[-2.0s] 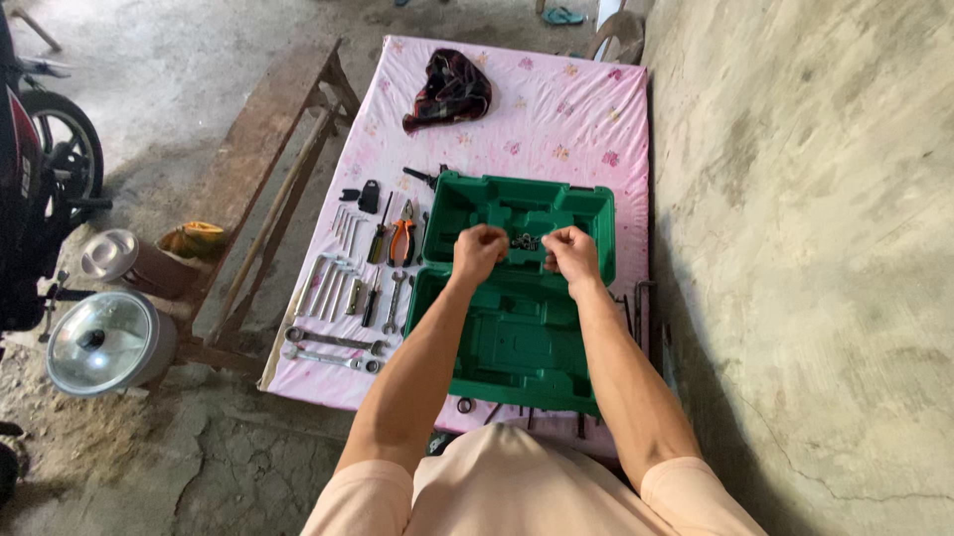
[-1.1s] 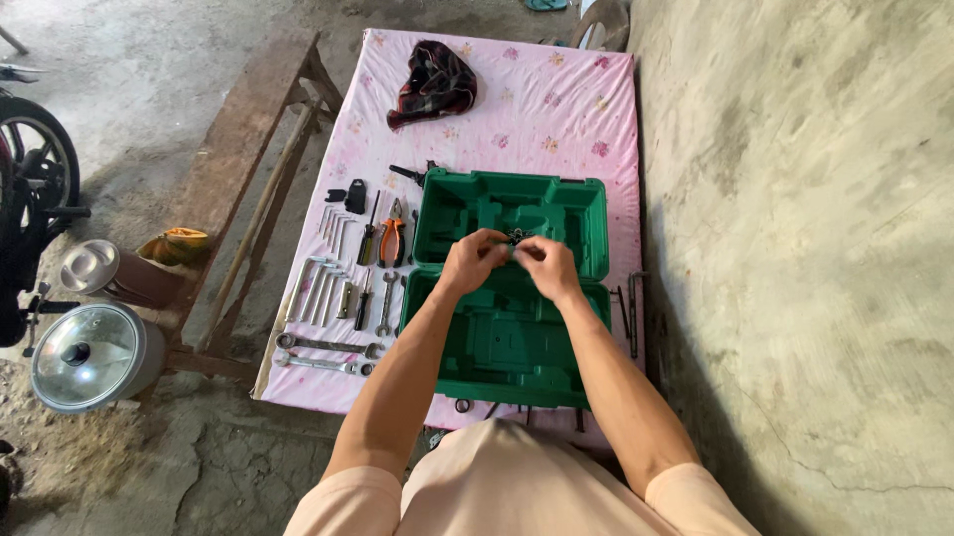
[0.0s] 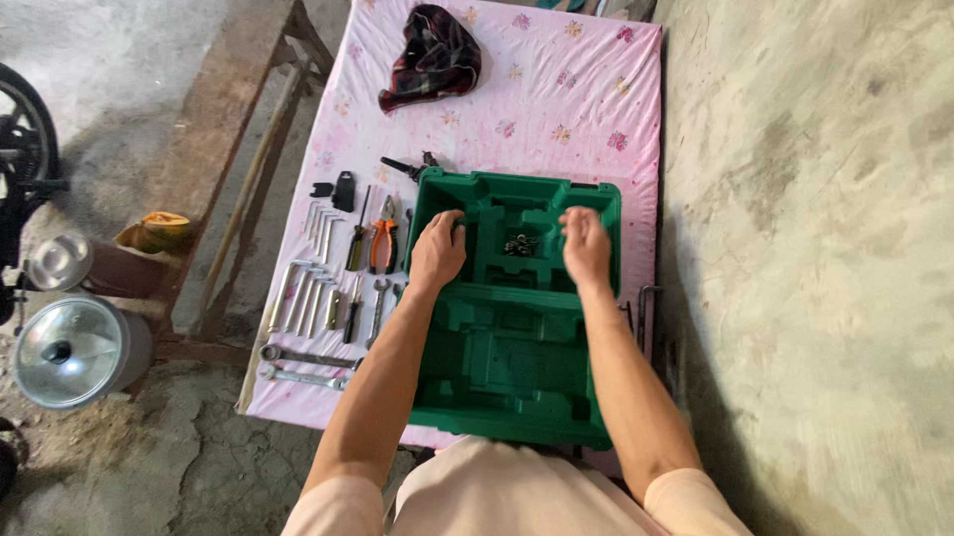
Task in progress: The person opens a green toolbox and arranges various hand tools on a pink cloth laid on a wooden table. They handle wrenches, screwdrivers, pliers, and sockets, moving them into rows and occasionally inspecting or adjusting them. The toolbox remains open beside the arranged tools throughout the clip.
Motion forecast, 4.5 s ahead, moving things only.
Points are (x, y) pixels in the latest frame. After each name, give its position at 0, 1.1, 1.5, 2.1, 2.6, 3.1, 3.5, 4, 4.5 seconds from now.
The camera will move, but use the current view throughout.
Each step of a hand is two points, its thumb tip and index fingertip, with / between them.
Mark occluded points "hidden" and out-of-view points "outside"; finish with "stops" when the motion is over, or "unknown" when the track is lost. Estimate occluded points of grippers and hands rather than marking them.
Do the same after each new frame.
green plastic toolbox: (511, 302) (511, 302) (511, 302) (511, 302) (504, 300) (514, 283) (514, 257) (516, 258) (505, 283)
left hand: (461, 226)/(459, 212) (434, 218)/(439, 215) (416, 215)/(424, 209) (436, 306)/(441, 302) (408, 321)/(385, 296) (399, 306)/(389, 286) (391, 297)/(382, 280) (401, 300)/(382, 261) (386, 273)/(393, 267)
right hand: (572, 210)/(567, 211) (610, 218)/(580, 220) (549, 271)/(553, 275) (547, 289)/(557, 281) (607, 286)/(628, 275) (622, 300)/(623, 308) (640, 283)/(636, 266) (645, 270)/(644, 251) (629, 268)/(648, 252)

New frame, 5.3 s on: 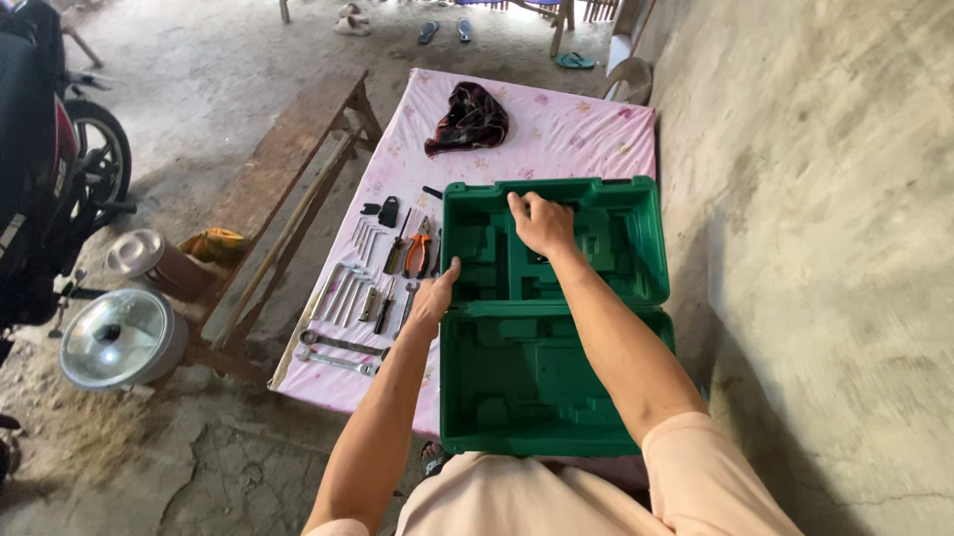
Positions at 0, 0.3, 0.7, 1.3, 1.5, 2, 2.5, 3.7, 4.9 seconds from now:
green plastic toolbox: (552, 310) (549, 318) (552, 318) (523, 294) (517, 278) (544, 237) (562, 235) (524, 171) (552, 195)
left hand: (456, 261)/(440, 283) (467, 264)/(446, 285) (464, 263)/(458, 287) (436, 255)/(428, 282) (421, 247)/(421, 266) (451, 201)/(473, 220) (461, 252)/(466, 253) (507, 245)/(478, 235) (500, 247)/(482, 224)
right hand: (512, 198)/(521, 212) (516, 217)/(531, 222) (523, 219)/(531, 215) (575, 203)/(578, 197) (625, 207)/(633, 204) (652, 245)/(623, 248) (667, 255)/(642, 257) (555, 257)/(554, 254) (586, 282)/(586, 277)

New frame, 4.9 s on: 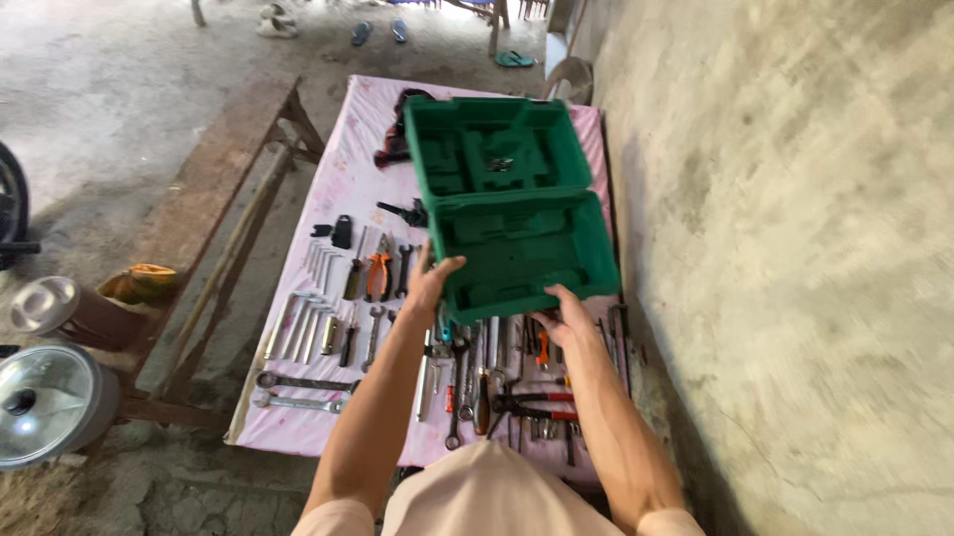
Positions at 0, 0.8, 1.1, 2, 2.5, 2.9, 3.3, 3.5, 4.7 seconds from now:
green plastic toolbox: (507, 204) (547, 187) (553, 194) (541, 194) stops
teal-handled screwdriver: (444, 328) (444, 328) (444, 328) (444, 328) (444, 328) (433, 321) (430, 319) (428, 313) (431, 310)
left hand: (459, 264)/(438, 240) (421, 278)/(427, 278) (422, 293)/(428, 292) (439, 340)/(415, 315) (440, 348)/(419, 324) (431, 342)/(419, 334) (424, 345)/(415, 312) (438, 342)/(424, 310) (430, 331)/(426, 304)
right hand: (549, 288)/(549, 282) (558, 252)/(564, 259) (564, 253)/(567, 265) (484, 300)/(486, 291) (458, 339)/(466, 308) (449, 351)/(455, 317) (448, 341)/(456, 311) (449, 345)/(455, 313) (463, 326)/(464, 304)

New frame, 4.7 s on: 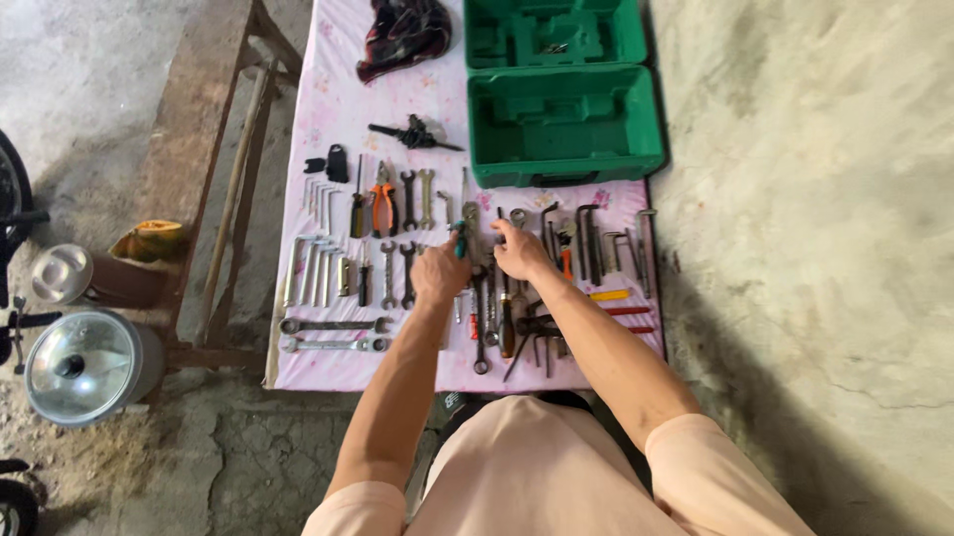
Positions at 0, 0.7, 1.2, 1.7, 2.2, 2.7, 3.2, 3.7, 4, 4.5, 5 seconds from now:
long silver hex key: (645, 253) (645, 253) (645, 253) (645, 253) (645, 253) (645, 253) (648, 231) (645, 233) (648, 229) (648, 243) (648, 243)
left hand: (465, 258)/(456, 231) (474, 255)/(460, 233) (474, 261)/(463, 235) (471, 259)/(461, 232) (467, 251)/(447, 222) (540, 237)/(540, 204) (568, 295)/(574, 257) stops
right hand: (498, 248)/(495, 224) (588, 187)/(588, 154) (588, 209)/(591, 174) (582, 221)/(587, 174) (570, 227)/(584, 182) (609, 258)/(625, 240) (638, 261)/(642, 248) (646, 260)/(642, 248) (638, 255)/(643, 251) (623, 258)/(632, 255) (610, 257)/(620, 253)

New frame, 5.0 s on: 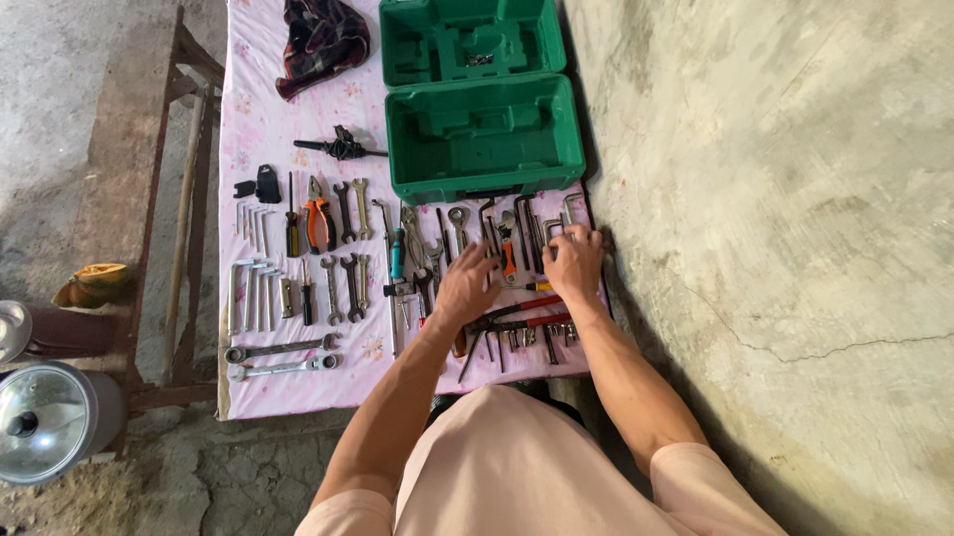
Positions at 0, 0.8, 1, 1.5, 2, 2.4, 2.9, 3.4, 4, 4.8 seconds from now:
left hand: (497, 281)/(494, 256) (395, 269)/(385, 264) (392, 276)/(385, 273) (392, 275)/(386, 278) (387, 273)/(381, 268) (388, 276)/(380, 271) (390, 286)/(381, 281) (399, 308)/(387, 299) (410, 316)/(404, 314) (440, 281)/(439, 276)
right hand: (544, 253)/(554, 248) (462, 266)/(464, 258) (440, 280)/(438, 259) (415, 271)/(398, 243) (410, 284)/(395, 257) (408, 291)/(396, 263) (399, 320)/(427, 316) (427, 315)/(433, 317) (432, 307)/(431, 299) (448, 265)/(447, 273)

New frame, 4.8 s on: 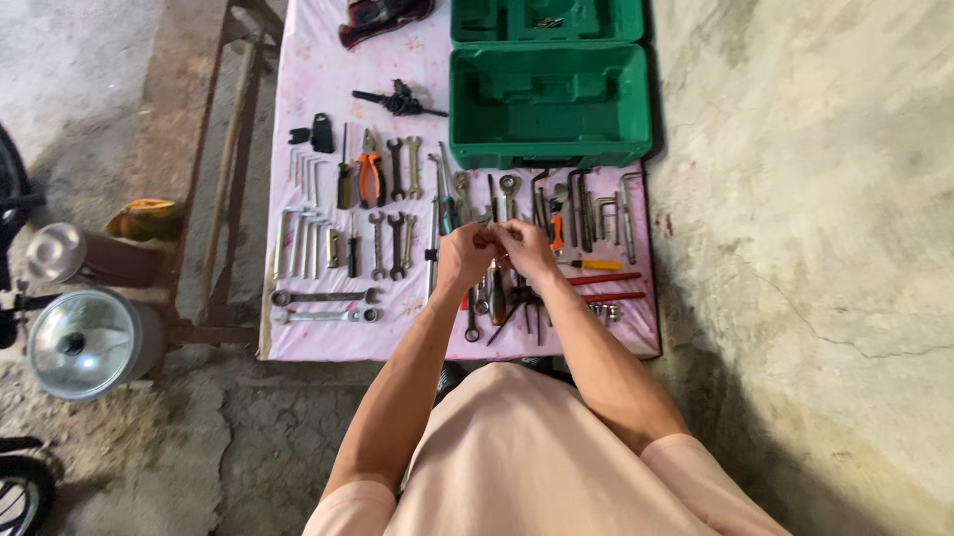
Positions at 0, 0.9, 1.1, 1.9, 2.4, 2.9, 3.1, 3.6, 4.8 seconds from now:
left hand: (492, 242)/(490, 237) (451, 255)/(448, 249) (450, 257)/(445, 253) (518, 295)/(512, 283) (518, 305)/(515, 283) (524, 294)/(520, 276) (529, 296)/(520, 271) (522, 299)/(520, 303) (532, 299)/(522, 303)
right hand: (497, 229)/(494, 238) (539, 247)/(548, 240) (537, 249)/(550, 242) (541, 240)/(549, 241) (543, 269)/(547, 265) (557, 268)/(557, 264) (559, 273)/(560, 265) (556, 273)/(559, 268) (553, 301)/(561, 301)

